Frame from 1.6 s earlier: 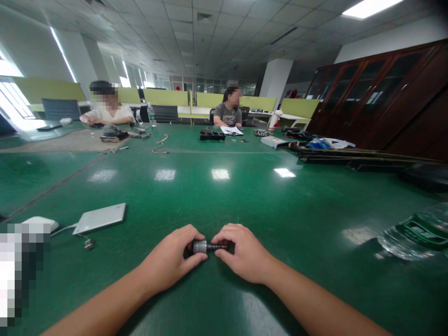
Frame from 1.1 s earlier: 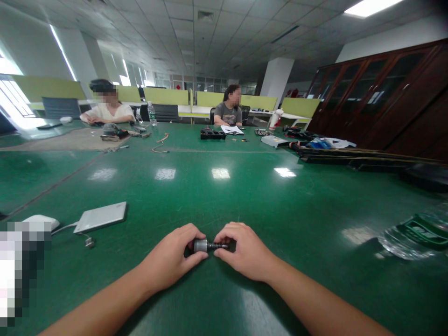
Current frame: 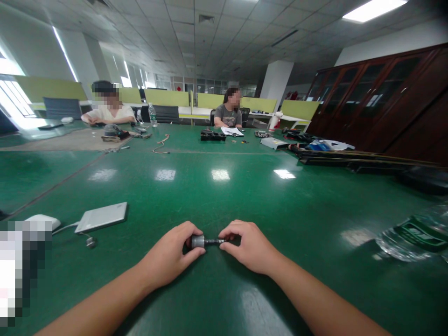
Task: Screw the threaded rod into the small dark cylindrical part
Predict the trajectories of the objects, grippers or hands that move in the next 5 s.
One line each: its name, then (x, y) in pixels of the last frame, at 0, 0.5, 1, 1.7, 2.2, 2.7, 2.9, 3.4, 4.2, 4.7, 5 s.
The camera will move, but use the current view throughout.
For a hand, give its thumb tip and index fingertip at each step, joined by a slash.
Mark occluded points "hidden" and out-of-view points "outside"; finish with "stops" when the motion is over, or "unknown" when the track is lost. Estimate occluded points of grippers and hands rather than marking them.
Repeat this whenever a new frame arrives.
black coil spring: (228, 240) (220, 247) (221, 247) (222, 247) (228, 244) (239, 232) (236, 240) (220, 246) stops
right hand: (223, 246)/(218, 243) (216, 252)/(210, 248) (214, 253)/(209, 249) (217, 252)/(212, 250) (225, 251)/(220, 249) (238, 238)/(232, 237) (233, 244)/(227, 242) (215, 252)/(210, 247) (214, 253)/(210, 249) (216, 253)/(212, 250) (217, 254)/(213, 251)

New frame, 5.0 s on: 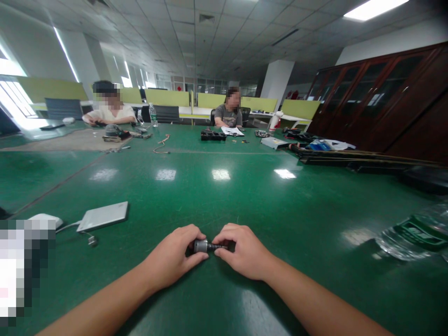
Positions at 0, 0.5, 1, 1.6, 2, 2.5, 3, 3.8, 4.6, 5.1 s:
black coil spring: (222, 245) (222, 245) (224, 244) (236, 236) (234, 238) (222, 244) (221, 245) (222, 246) (222, 246) (226, 245)
right hand: (217, 252)/(213, 250) (219, 250)/(215, 247) (219, 249)/(217, 246) (230, 241)/(225, 238) (228, 244)/(224, 242) (214, 250)/(209, 244) (212, 251)/(208, 247) (215, 253)/(211, 249) (218, 252)/(216, 248) (221, 250)/(219, 247)

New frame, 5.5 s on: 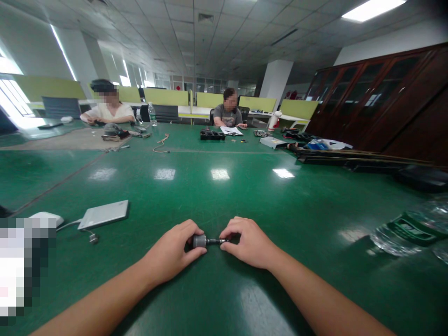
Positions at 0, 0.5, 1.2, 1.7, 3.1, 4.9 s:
black coil spring: (229, 240) (235, 236) (221, 244) stops
left hand: (203, 250)/(204, 240) (203, 248)/(203, 239) (207, 254)/(206, 246) (206, 252)/(206, 243) (203, 259)/(207, 242) (96, 252)/(100, 232)
right hand: (223, 246)/(220, 244) (229, 243)/(226, 240) (211, 252)/(209, 247) (215, 250)/(210, 246) stops

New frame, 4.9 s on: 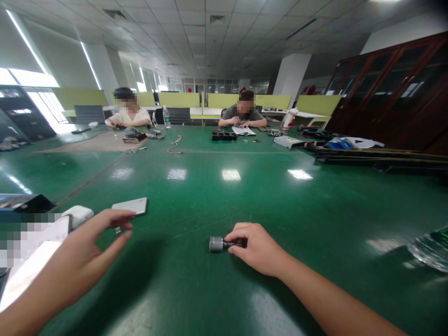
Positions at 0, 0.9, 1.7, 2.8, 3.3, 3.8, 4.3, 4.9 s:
black coil spring: (235, 244) (237, 243) (254, 237) (238, 241) (238, 243) (239, 243) (239, 243) (247, 242)
left hand: (123, 241)/(126, 224) (219, 252)/(218, 243) (220, 251)/(218, 243) (223, 250)/(225, 241) stops
right hand: (230, 250)/(223, 245) (229, 248)/(228, 244) (251, 243)/(247, 240) (230, 246)/(226, 243) (231, 247)/(227, 244) (231, 250)/(230, 246) (234, 250)/(232, 245) (240, 249)/(238, 246)

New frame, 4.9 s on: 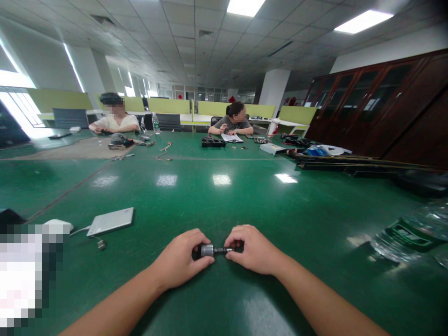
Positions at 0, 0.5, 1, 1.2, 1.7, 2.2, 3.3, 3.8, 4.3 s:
right hand: (228, 256)/(226, 253) (237, 252)/(233, 249) (224, 257)/(220, 251) (221, 255)/(216, 250) (219, 256)/(216, 250) (221, 255)/(217, 252) (226, 256)/(225, 252) (231, 253)/(229, 250) (236, 251)/(233, 248)

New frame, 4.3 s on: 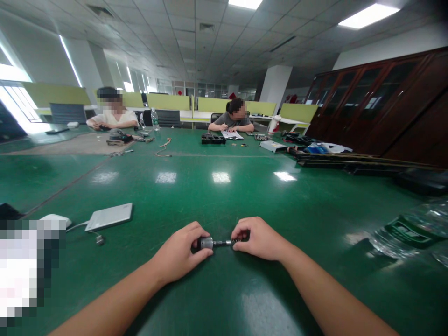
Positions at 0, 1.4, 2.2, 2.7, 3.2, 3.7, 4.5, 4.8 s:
black coil spring: (240, 240) (227, 245) (235, 243) (241, 239) (228, 244) stops
right hand: (235, 247)/(232, 244) (220, 252)/(219, 248) (229, 250)/(226, 247) (236, 248)/(233, 243) (220, 251)/(217, 246) (219, 250)/(215, 246) (221, 252)/(220, 248) (220, 252)/(220, 248)

